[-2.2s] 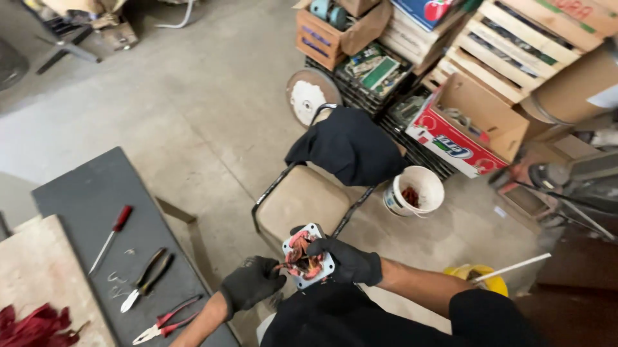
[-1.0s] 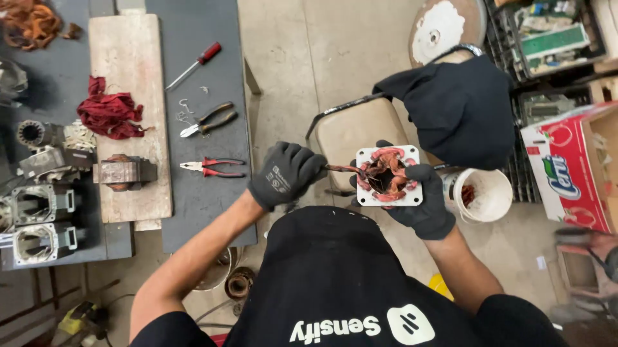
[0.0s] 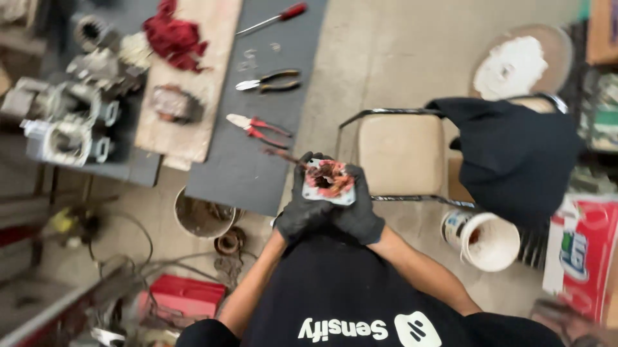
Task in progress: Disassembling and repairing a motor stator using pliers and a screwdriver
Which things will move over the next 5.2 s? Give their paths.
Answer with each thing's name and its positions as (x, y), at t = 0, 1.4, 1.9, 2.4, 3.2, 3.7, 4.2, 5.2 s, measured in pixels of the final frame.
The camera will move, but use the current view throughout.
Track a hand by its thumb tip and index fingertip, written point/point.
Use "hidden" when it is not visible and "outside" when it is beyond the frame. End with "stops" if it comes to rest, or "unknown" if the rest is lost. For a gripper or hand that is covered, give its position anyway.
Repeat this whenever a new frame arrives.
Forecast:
square motor stator with copper windings: (329, 181) (245, 175) (258, 184) (255, 162) (288, 153) (283, 153) (283, 156) (276, 156)
red-handled combination pliers: (254, 127) (277, 155) (284, 165) (282, 167) (294, 165) (286, 167) (283, 169) (265, 127)
twisted strand of copper wire: (285, 156) (226, 132) (252, 144) (264, 124) (299, 128) (286, 132) (286, 135) (246, 97)
left hand: (330, 200)/(308, 155) (226, 172)/(222, 140) (255, 201)/(233, 146) (280, 178)/(241, 137) (275, 137)/(279, 136) (253, 147)/(259, 155) (244, 143)/(228, 135) (239, 139)/(225, 135)
right hand: (340, 162)/(319, 161) (305, 173)/(287, 161) (310, 178)/(298, 169) (297, 189)/(300, 191) (292, 186)/(292, 186) (286, 178)/(289, 183) (285, 180)/(292, 189) (279, 146)/(274, 156)

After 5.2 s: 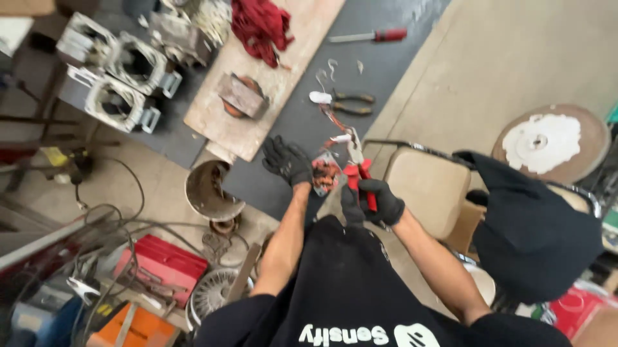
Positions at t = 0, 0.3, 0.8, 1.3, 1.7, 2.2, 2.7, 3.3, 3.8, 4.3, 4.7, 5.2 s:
square motor stator with copper windings: (325, 173) (323, 170) (328, 164) (328, 164) (328, 164) (328, 164) (328, 164) (328, 164) (328, 164) (330, 156) (321, 160) (302, 159)
red-handled combination pliers: (358, 170) (356, 135) (337, 66) outside outside outside outside (356, 26) stops
twisted strand of copper wire: (338, 124) (354, 78) (323, 16) outside hidden hidden hidden hidden hidden hidden hidden hidden
left hand: (291, 144)/(278, 135) (292, 142)/(278, 133) (293, 144)/(277, 141) (298, 197)/(291, 201) (306, 213)/(306, 221) (299, 214)/(296, 218) (307, 211)/(305, 213) (314, 169)/(315, 172) (302, 177)/(299, 181) (338, 171)/(313, 146) (336, 163)/(311, 153) (297, 171)/(290, 170)
right hand: (355, 185)/(347, 193) (349, 160)/(349, 161) (334, 75)/(339, 73) outside outside outside outside (367, 45)/(373, 28) (350, 107)/(356, 100) (361, 146)/(362, 141) (350, 113)/(352, 98) (347, 104)/(348, 84)

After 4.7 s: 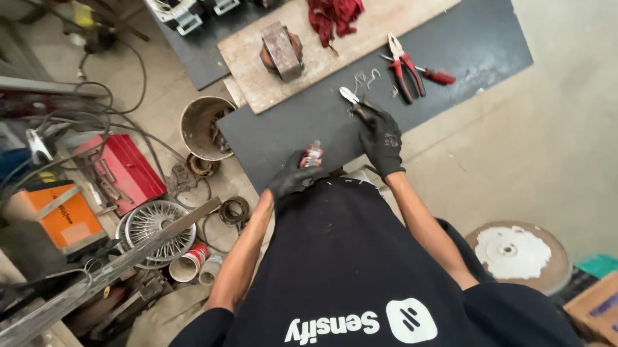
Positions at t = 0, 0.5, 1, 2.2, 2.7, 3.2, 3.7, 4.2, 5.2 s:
square motor stator with copper windings: (311, 157) (295, 146) (293, 143) (267, 159) (238, 134) (266, 142) (269, 145) (266, 144) (263, 142)
black and yellow diagonal cutters: (359, 106) (359, 105) (361, 93) (350, 116) (323, 152) (335, 93) (323, 100) (321, 106) (314, 99)
left hand: (322, 167)/(307, 147) (284, 154)/(280, 151) (322, 165)/(268, 124) (314, 201)/(249, 116) (256, 170)/(235, 83) (233, 143)/(254, 111) (244, 136)/(257, 109) (242, 133)/(248, 101) (237, 129)/(253, 105)
right hand: (360, 132)/(368, 121) (362, 124)/(372, 108) (363, 113)/(357, 109) (345, 156)/(332, 148) (378, 183)/(341, 190) (373, 81)/(355, 74) (344, 109)/(331, 76) (339, 92)/(339, 81) (346, 79)/(323, 68)

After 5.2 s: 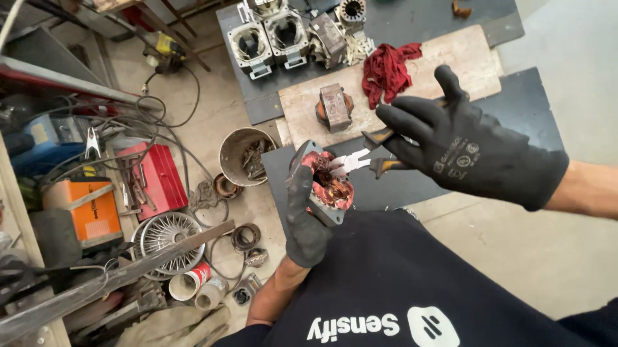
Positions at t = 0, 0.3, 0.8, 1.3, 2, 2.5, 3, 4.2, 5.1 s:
square motor stator with copper windings: (324, 183) (326, 180) (328, 183) (338, 182) (320, 179) (326, 184) (325, 178) (321, 184) (327, 182)
black and yellow diagonal cutters: (374, 154) (372, 153) (377, 157) (378, 144) (400, 143) (373, 145) (370, 147) (380, 141) (372, 146)
left hand: (304, 168)/(319, 149) (305, 168)/(317, 148) (309, 168)/(319, 147) (331, 165)/(318, 144) (285, 158)/(310, 150) (303, 166)/(323, 153) (305, 165)/(315, 147) (295, 172)/(318, 156) (313, 171)/(321, 147)
right hand: (409, 145)/(391, 132) (394, 156)/(392, 135) (391, 160)/(395, 119) (399, 147)/(408, 120) (443, 144)/(435, 123) (388, 153)/(404, 113) (379, 159)/(399, 111) (398, 140)/(420, 111) (395, 146)/(403, 117)

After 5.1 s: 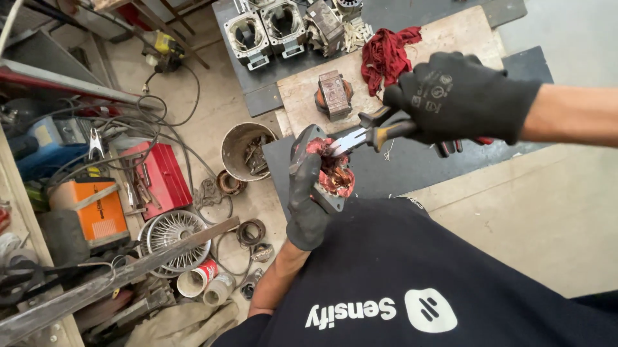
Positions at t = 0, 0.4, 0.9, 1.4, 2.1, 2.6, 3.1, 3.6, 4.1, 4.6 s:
square motor stator with copper windings: (327, 169) (292, 165) (324, 177) (334, 183) (334, 189) (341, 179) (352, 174) (353, 187) (349, 181) (349, 179)
black and yellow diagonal cutters: (372, 132) (433, 95) (420, 127) (380, 146) (387, 142) (404, 151) (412, 148) (410, 142) (407, 135) (405, 130)
left hand: (312, 158)/(319, 134) (270, 164)/(288, 142) (295, 174)/(324, 142) (313, 175)/(334, 158) (313, 181)/(331, 168) (347, 190)/(337, 142) (357, 184)/(349, 143) (350, 167)/(345, 149) (330, 160)/(358, 154) (327, 155)/(358, 152)
right hand: (395, 131)/(402, 101) (417, 103)/(447, 70) (449, 87)/(476, 68) (408, 104)/(430, 102) (402, 126)/(426, 102) (427, 142)/(444, 111) (425, 151)/(447, 113) (427, 118)/(442, 108) (419, 147)/(458, 116) (430, 137)/(419, 111)

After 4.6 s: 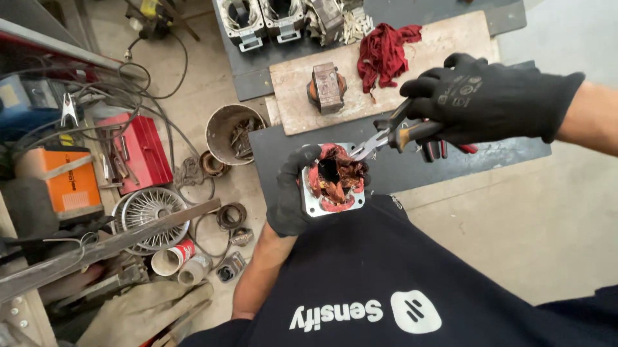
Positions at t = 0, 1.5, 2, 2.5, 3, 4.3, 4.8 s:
square motor stator with copper windings: (333, 178) (333, 169) (336, 172) (335, 183) (316, 183) (313, 151) (327, 151)
black and yellow diagonal cutters: (393, 133) (384, 139) (390, 154) (388, 152) (432, 130) (356, 186) (353, 169)
left hand: (313, 152)/(344, 151) (332, 150)/(331, 133) (334, 157)/(336, 147) (321, 172)/(348, 158) (292, 184)/(325, 144) (328, 180)/(306, 119) (351, 185)/(322, 126)
right hand: (417, 143)/(410, 115) (403, 149)/(411, 121) (406, 167)/(423, 148) (418, 133)/(425, 123) (463, 151)/(426, 137) (365, 204)/(368, 226) (345, 184)/(354, 171)

